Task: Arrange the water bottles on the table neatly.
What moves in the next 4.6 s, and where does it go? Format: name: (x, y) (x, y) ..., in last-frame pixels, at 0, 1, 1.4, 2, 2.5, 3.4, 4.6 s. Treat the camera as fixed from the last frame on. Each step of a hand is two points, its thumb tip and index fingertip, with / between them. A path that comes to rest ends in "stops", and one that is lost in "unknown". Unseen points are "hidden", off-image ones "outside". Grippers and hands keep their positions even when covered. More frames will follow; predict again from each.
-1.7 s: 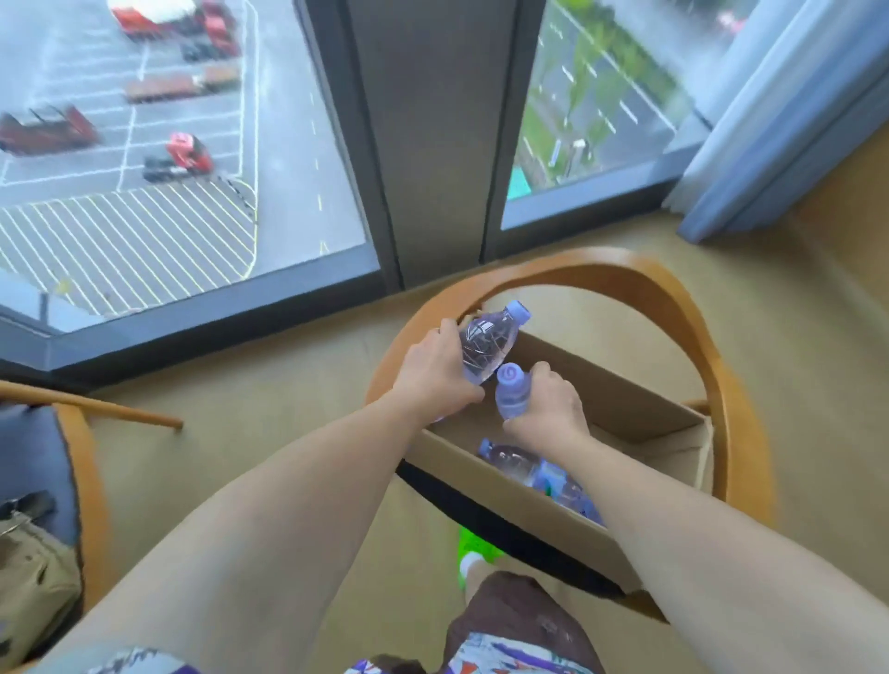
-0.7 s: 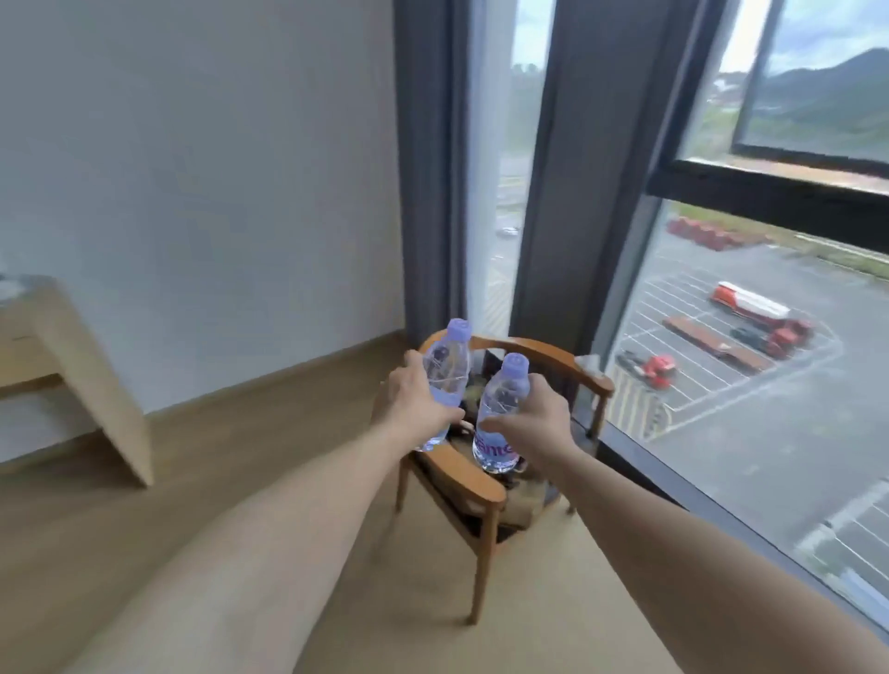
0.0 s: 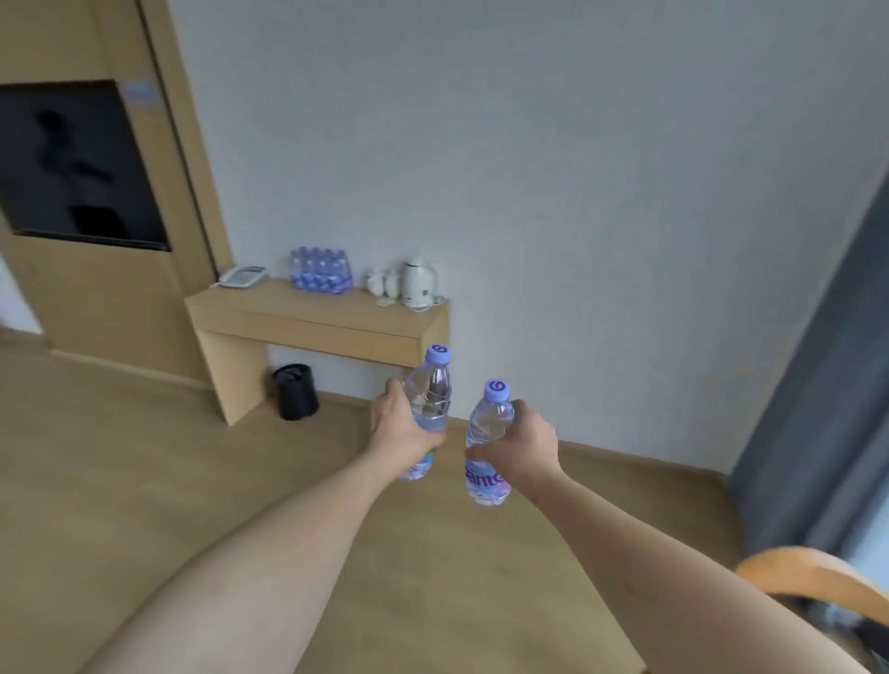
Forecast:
clear water bottle with blue cap: (425, 413) (269, 315) (267, 292) (262, 272) (261, 267) (285, 270) (277, 260)
clear water bottle with blue cap: (489, 443) (303, 322) (295, 295) (283, 276) (279, 271) (298, 271) (296, 271)
left hand: (450, 436)/(412, 399) (285, 326)/(261, 312) (282, 300)/(260, 289) (274, 280)/(256, 271) (270, 275)/(259, 267) (290, 278)/(285, 271) (292, 261)/(286, 259)
right hand: (465, 449)/(495, 422) (290, 327)/(310, 315) (284, 299)/(300, 291) (274, 281)/(288, 274) (272, 275)/(286, 271) (291, 276)/(307, 270) (296, 276)/(305, 268)

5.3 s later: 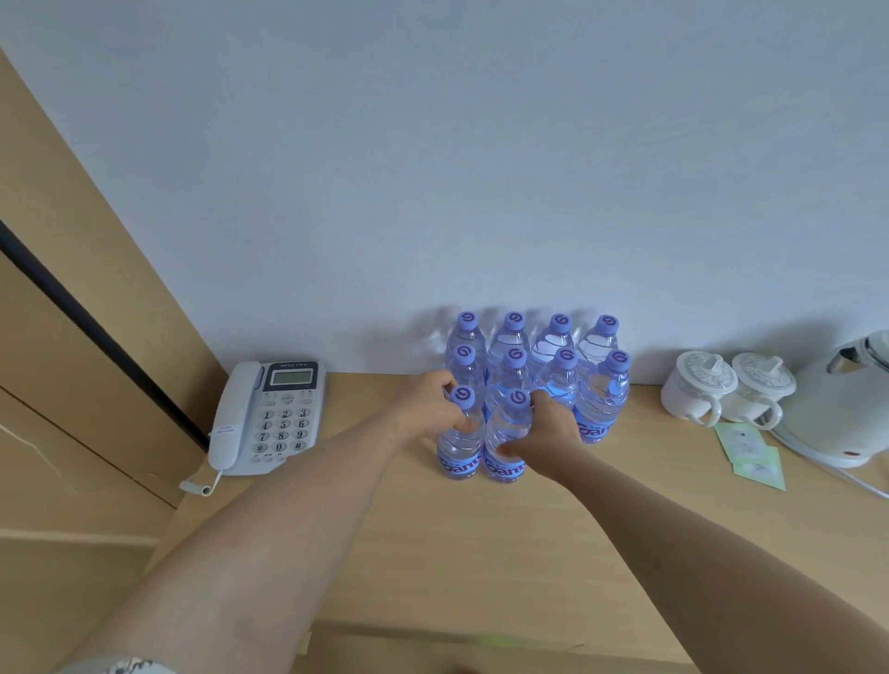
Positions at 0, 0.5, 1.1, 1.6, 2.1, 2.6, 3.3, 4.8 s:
clear water bottle with blue cap: (460, 436) (463, 436) (452, 455) (458, 463) hidden hidden hidden hidden
left hand: (475, 427)/(452, 404) (481, 425)/(453, 404) (523, 414)/(508, 354) outside unknown
right hand: (498, 449)/(521, 411) (505, 449)/(521, 404) (536, 462)/(577, 401) outside unknown

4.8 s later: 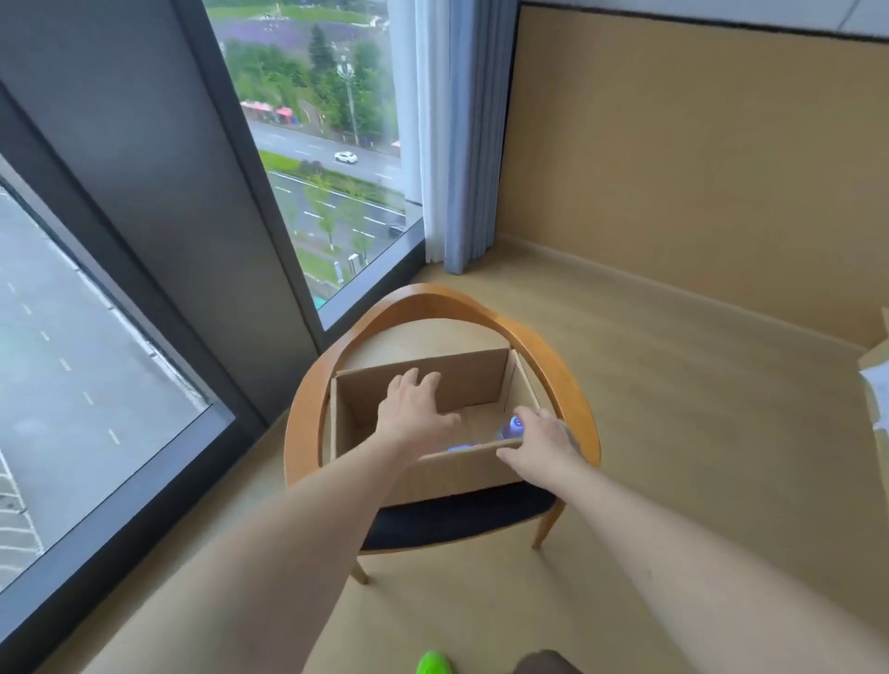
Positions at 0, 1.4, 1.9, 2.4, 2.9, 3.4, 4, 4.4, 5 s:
clear water bottle with blue cap: (458, 447) (446, 468) (444, 456) (409, 413) (287, 415) outside hidden hidden hidden
clear water bottle with blue cap: (511, 431) (469, 420) (475, 430) (445, 386) (350, 384) outside hidden hidden hidden
left hand: (454, 414)/(432, 370) (441, 439)/(433, 450) (441, 421)/(416, 436) (419, 393)/(399, 394) (301, 390)/(264, 401) unknown
right hand: (495, 445)/(514, 409) (463, 428)/(463, 406) (470, 435)/(470, 418) (432, 395)/(433, 374) (328, 402)/(325, 366) outside unknown

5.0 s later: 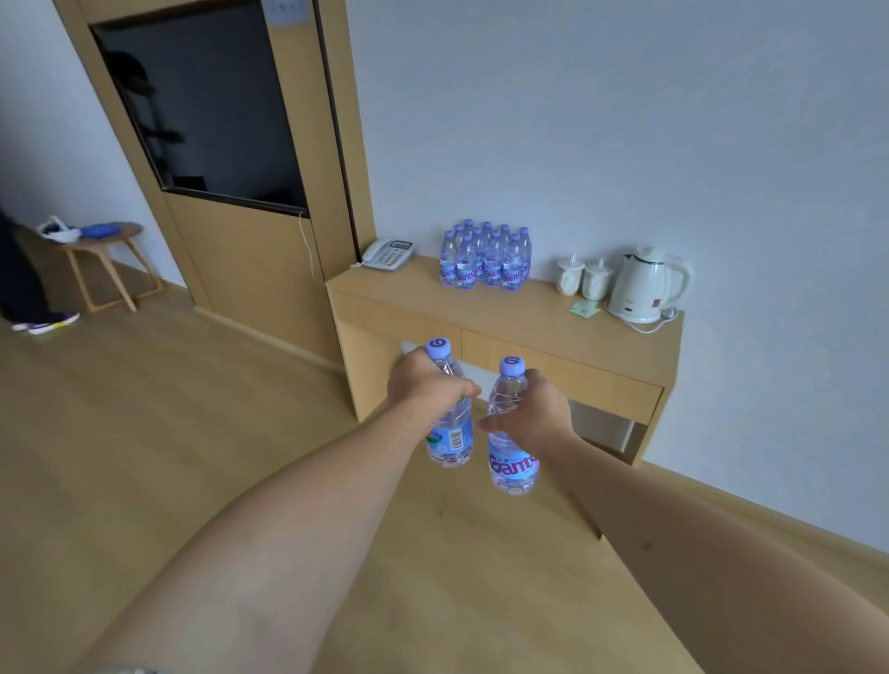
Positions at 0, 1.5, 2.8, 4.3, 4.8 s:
clear water bottle with blue cap: (446, 404) (480, 269) (483, 257) stops
clear water bottle with blue cap: (511, 425) (503, 273) (502, 258) stops
left hand: (481, 386)/(455, 377) (500, 260)/(486, 260) (492, 254)/(484, 246) stops
right hand: (475, 422)/(508, 386) (489, 274)/(505, 263) (495, 260)/(509, 251) stops

